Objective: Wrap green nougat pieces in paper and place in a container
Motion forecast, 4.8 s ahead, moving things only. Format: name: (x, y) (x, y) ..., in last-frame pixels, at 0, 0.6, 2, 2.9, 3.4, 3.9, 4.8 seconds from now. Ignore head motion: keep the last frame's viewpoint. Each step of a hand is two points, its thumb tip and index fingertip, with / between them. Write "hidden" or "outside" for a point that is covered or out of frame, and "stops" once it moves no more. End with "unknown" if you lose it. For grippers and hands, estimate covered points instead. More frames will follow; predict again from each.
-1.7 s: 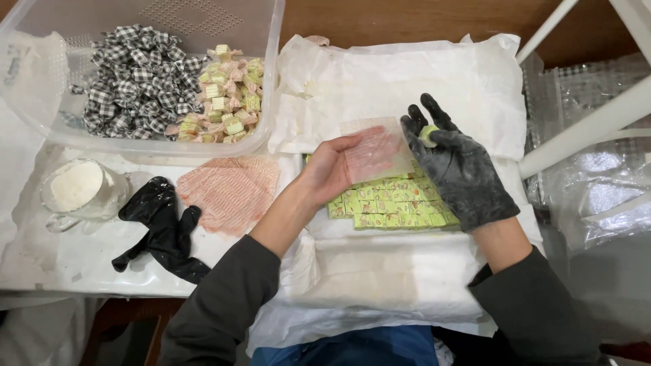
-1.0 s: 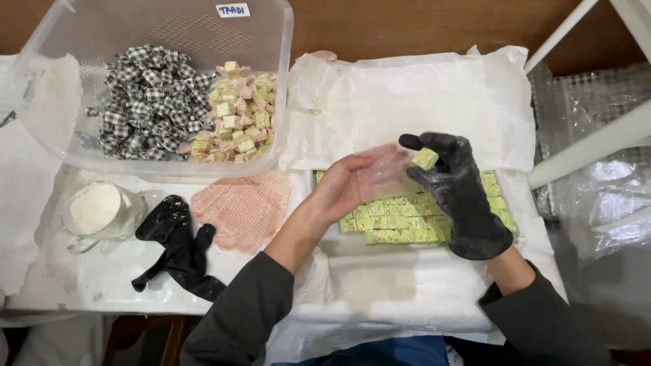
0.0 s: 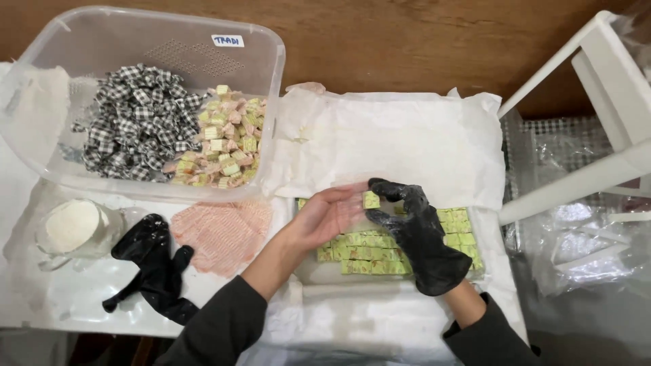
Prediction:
left hand: (354, 192)/(359, 191) (352, 196)/(360, 195) (357, 200)/(371, 195) (362, 202)/(370, 198) (362, 202)/(375, 196) (362, 201)/(376, 190) (361, 207)/(374, 195)
right hand: (359, 212)/(377, 193) (361, 214)/(379, 193) (380, 213)/(400, 161) (379, 204)/(393, 164) (370, 206)/(386, 164) (364, 207)/(379, 182) (370, 221)/(374, 183)

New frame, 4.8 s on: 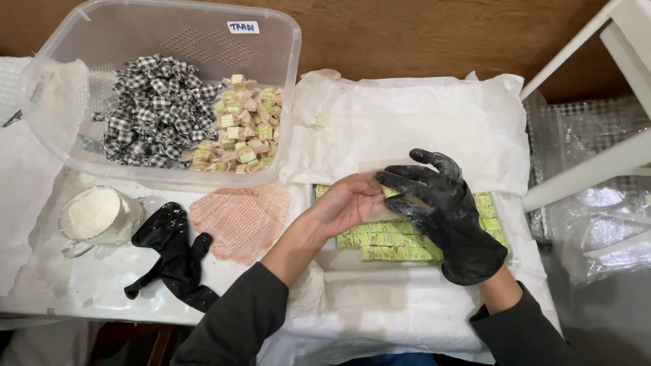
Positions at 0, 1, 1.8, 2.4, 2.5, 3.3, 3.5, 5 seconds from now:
translucent wrapping paper: (384, 195) (388, 189) (387, 188) (389, 197) (390, 196) (390, 200) (388, 188) (395, 181)
left hand: (377, 190)/(391, 178) (379, 190)/(397, 175) (376, 192)/(396, 179) (373, 192)/(395, 176) (373, 187)/(392, 176) (385, 193)/(396, 175) (383, 185)/(393, 163) (382, 176)/(396, 167)
right hand: (389, 199)/(394, 159) (399, 184)/(410, 157) (398, 179)/(396, 157) (381, 190)/(393, 154) (390, 189)/(402, 163) (402, 188)/(401, 163) (398, 195)/(404, 165) (396, 194)/(405, 168)

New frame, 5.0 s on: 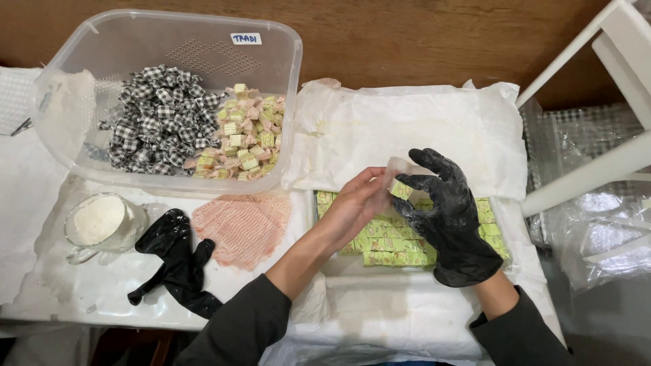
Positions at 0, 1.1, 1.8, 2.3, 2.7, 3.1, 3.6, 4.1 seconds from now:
green nougat cube: (401, 189) (405, 190) (397, 194) (398, 198) (397, 195) (393, 194) (394, 202) (390, 203)
translucent wrapping paper: (395, 185) (404, 196) (397, 193) (404, 199) (404, 189) (408, 187) (404, 197) (401, 199)
left hand: (382, 180)/(396, 171) (396, 192)/(399, 182) (389, 184)/(402, 179) (391, 195)/(400, 178) (399, 208)/(404, 178) (395, 202)/(397, 178) (390, 214)/(401, 182) (390, 216)/(398, 181)
right hand: (396, 197)/(404, 172) (398, 194)/(415, 162) (397, 204)/(399, 179) (412, 203)/(432, 150) (396, 190)/(402, 186) (430, 161)/(422, 154) (396, 204)/(398, 188) (380, 207)/(388, 188)

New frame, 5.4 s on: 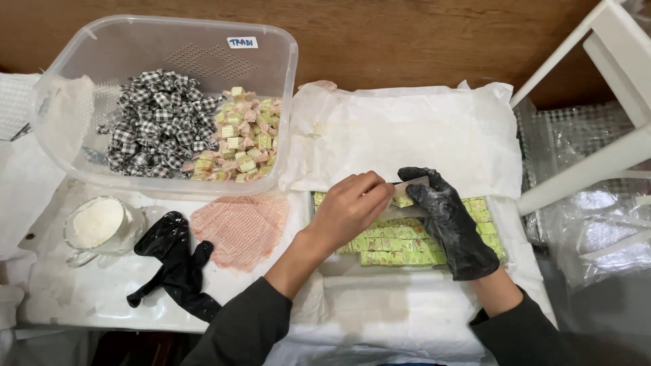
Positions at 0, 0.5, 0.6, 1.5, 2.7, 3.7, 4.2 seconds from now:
green nougat cube: (403, 197) (406, 196) (405, 195) (405, 197) (397, 190) (390, 182) (387, 180)
translucent wrapping paper: (404, 197) (403, 196) (402, 195) (407, 196) (404, 186) (389, 177) (385, 176)
left hand: (390, 190)/(388, 194) (370, 202)/(384, 195) (383, 194)/(389, 177) (393, 203)/(394, 211) (396, 199)/(395, 191) (385, 187)/(389, 178) (386, 184)/(391, 174)
right hand: (397, 191)/(398, 174) (407, 185)/(405, 164) (404, 185)/(404, 164) (403, 179)/(401, 162) (415, 178)/(431, 149) (399, 188)/(395, 172) (396, 188)/(392, 167)

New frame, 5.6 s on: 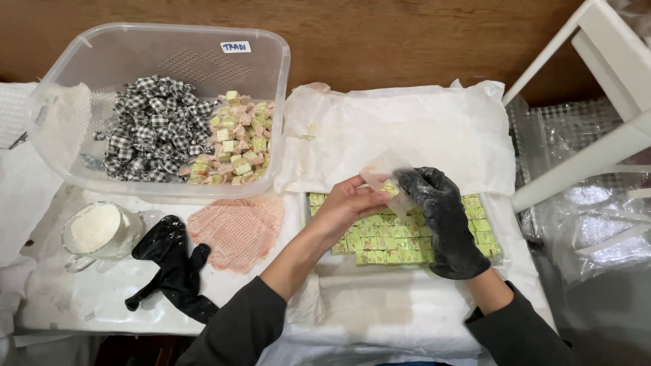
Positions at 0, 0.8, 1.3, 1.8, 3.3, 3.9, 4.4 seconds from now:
green nougat cube: (390, 188) (386, 182) (382, 176) (388, 179) (379, 186) (388, 189) (389, 194)
left hand: (387, 194)/(387, 178) (386, 191)/(382, 184) (379, 184)/(371, 174) (384, 190)/(378, 176) (377, 184)/(374, 184) (381, 189)/(381, 181) (383, 191)/(379, 184)
right hand: (393, 167)/(400, 167) (407, 173)/(400, 153) (402, 184)/(400, 165) (395, 189)/(398, 168) (379, 214)/(373, 185) (393, 191)/(402, 160) (388, 187)/(390, 174)

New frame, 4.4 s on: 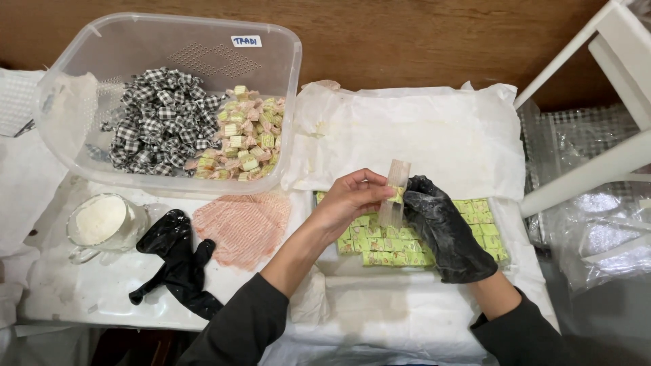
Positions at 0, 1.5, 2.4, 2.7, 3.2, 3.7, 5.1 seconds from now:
left hand: (391, 191)/(387, 184) (407, 207)/(398, 180) (393, 202)/(398, 183) (394, 204)/(398, 185) (393, 211)/(397, 198) (393, 216)/(398, 203) (396, 205)/(398, 194)
right hand: (396, 187)/(398, 174) (396, 191)/(405, 171) (405, 182)/(408, 169) (426, 182)/(429, 163) (396, 211)/(398, 192) (401, 200)/(410, 191) (404, 194)/(411, 178)

